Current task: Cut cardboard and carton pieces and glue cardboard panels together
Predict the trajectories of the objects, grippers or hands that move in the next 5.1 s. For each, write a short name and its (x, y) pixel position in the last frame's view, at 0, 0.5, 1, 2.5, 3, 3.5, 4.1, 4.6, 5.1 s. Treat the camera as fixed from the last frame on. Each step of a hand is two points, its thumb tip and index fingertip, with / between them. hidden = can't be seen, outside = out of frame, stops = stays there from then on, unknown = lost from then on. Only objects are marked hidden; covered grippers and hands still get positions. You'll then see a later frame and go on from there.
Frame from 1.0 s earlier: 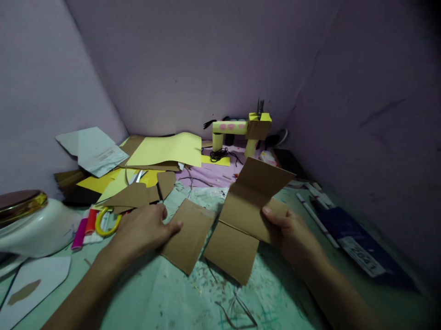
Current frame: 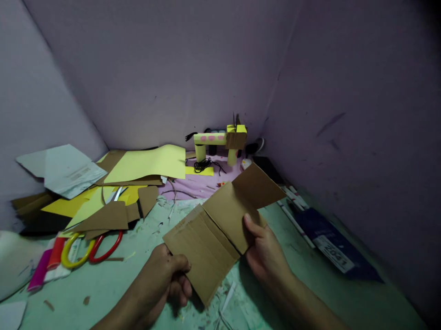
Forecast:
long folded cardboard strip: (254, 188) (254, 190) (254, 190) hidden hidden (213, 199) (191, 187) (184, 253) (164, 266)
small cardboard panel: (231, 214) (229, 215) (228, 215) hidden hidden (207, 236) (194, 221) (183, 222) (161, 220)
larger cardboard panel with torn band: (201, 253) (201, 253) (201, 252) (201, 249) (198, 247) (194, 305) (200, 286) (210, 290) (215, 299)

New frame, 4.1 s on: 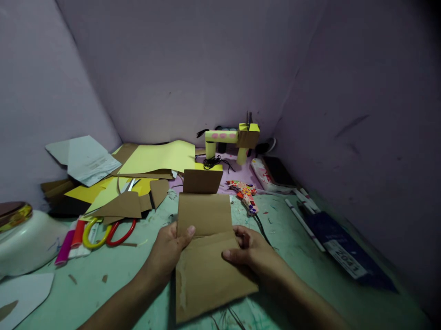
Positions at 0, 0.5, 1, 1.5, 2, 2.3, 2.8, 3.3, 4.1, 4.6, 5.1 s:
long folded cardboard strip: (202, 182) (193, 244) (175, 255) stops
small cardboard panel: (205, 214) (193, 215) (175, 211) (189, 207) (193, 213) (199, 217) (199, 219) (201, 218) (183, 243) (203, 196) (212, 206)
larger cardboard panel with torn band: (210, 275) (219, 280) (225, 288) (211, 279) (212, 285) (212, 288) (222, 297) (220, 299) (225, 309) (209, 282) (205, 281)
left hand: (201, 228)/(201, 224) (185, 218)/(176, 226) (164, 188)/(159, 195) (180, 185)/(176, 193) (191, 195)/(187, 190) (194, 198)/(192, 192) (189, 200)/(187, 195) (189, 197)/(186, 192) (185, 205)/(185, 207) (184, 212)/(179, 211) (199, 227)/(190, 229)
right hand: (223, 254)/(221, 235) (226, 244)/(221, 228) (208, 251)/(203, 239) (222, 254)/(225, 233) unknown

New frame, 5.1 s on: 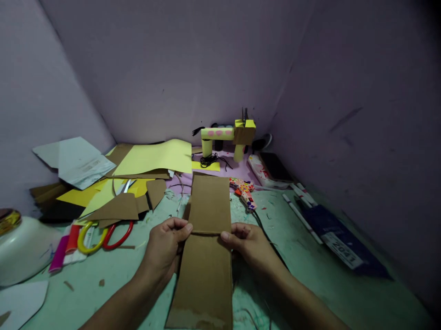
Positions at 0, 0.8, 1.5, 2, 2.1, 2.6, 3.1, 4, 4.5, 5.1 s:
long folded cardboard strip: (172, 255) (172, 255) (172, 255) (172, 255) (172, 255) (172, 255) (172, 255) (198, 202) (207, 204) (213, 220)
small cardboard panel: (210, 204) (221, 188) (212, 183) (212, 180) (226, 179) (262, 206) stops
larger cardboard panel with torn band: (205, 280) (196, 258) (192, 238) (193, 240) (194, 238) (195, 244) (192, 241) (191, 243) (202, 269) (206, 281)
left hand: (197, 226)/(188, 229) (181, 216)/(177, 225) (184, 231)/(172, 239) (183, 251)/(167, 249) (184, 251)/(167, 250) (185, 256)/(168, 253) (184, 258)/(167, 253) (197, 212)/(195, 210) (203, 219)/(204, 222) (217, 233)/(219, 236)
right hand: (217, 235)/(222, 239) (216, 221)/(226, 228) (206, 211)/(212, 215) (217, 206)/(217, 209) (235, 204)/(235, 207) (276, 225)/(288, 243) (202, 275)/(198, 252) (202, 261)/(205, 247) (215, 214)/(210, 221) (220, 200)/(224, 193)

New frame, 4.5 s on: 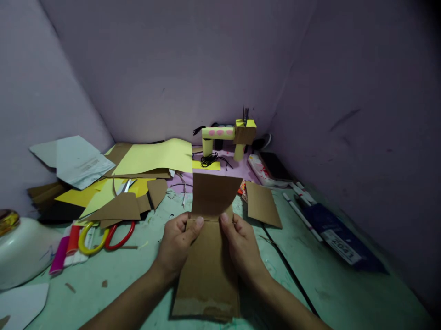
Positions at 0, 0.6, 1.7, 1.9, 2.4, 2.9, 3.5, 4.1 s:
long folded cardboard strip: (212, 204) (218, 220) (204, 218) (205, 219) hidden hidden hidden hidden
small cardboard panel: (263, 204) (263, 204) (260, 202) (270, 186) (210, 202) (211, 204) (208, 200) (209, 200)
larger cardboard panel with torn band: (208, 268) (212, 280) (200, 276) (201, 278) stops
left hand: (208, 218)/(208, 221) (222, 232)/(223, 236) (209, 226)/(208, 230) (209, 227)/(210, 232) (210, 227)/(210, 231) (210, 227)/(210, 230) (208, 226)/(209, 226) (194, 214)/(196, 230)
right hand: (220, 213)/(213, 221) (224, 199)/(227, 193) (260, 203)/(266, 197) (271, 189)/(273, 194) (217, 201)/(223, 210) (219, 210)/(219, 187) (214, 214)/(213, 198) (209, 227)/(213, 200)

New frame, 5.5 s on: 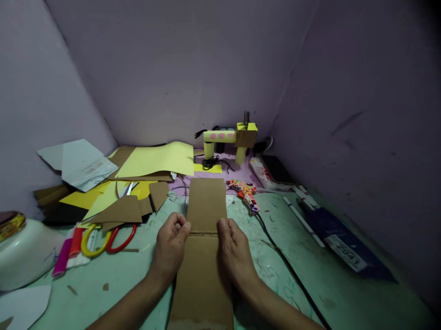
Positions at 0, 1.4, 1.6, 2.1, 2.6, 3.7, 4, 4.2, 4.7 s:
long folded cardboard strip: hidden hidden hidden hidden hidden outside outside (208, 326) (186, 244)
small cardboard panel: (207, 205) (203, 202) (205, 203) (205, 215) (205, 231) (195, 198) (196, 199) (194, 198) (188, 197)
larger cardboard panel with torn band: (202, 280) (201, 283) (202, 283) (201, 283) (201, 283) (196, 271) (200, 273) (203, 269) (206, 260)
left hand: (191, 223)/(185, 230) (200, 223)/(197, 217) (203, 223)/(198, 218) unknown
right hand: (219, 219)/(216, 233) (225, 216)/(214, 230) (216, 226)/(219, 243) unknown

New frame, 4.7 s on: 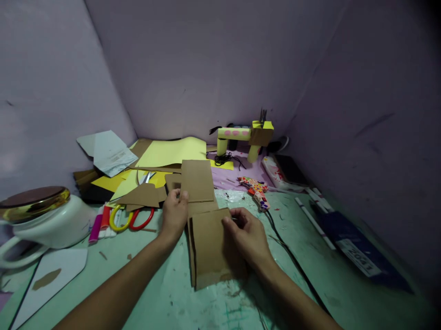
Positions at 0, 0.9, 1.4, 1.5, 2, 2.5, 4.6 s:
small cardboard panel: (201, 188) (190, 185) (189, 186) (190, 186) (191, 179) (178, 178) (211, 175)
larger cardboard panel with torn band: (216, 246) (224, 230) (237, 228) (236, 227) (235, 225) (239, 229) (203, 231)
right hand: (224, 218)/(225, 216) (240, 208)/(248, 210) (250, 204)/(255, 205) (250, 204)/(255, 206) (250, 202)/(255, 203) (246, 202)/(251, 203) (220, 228)/(215, 203)

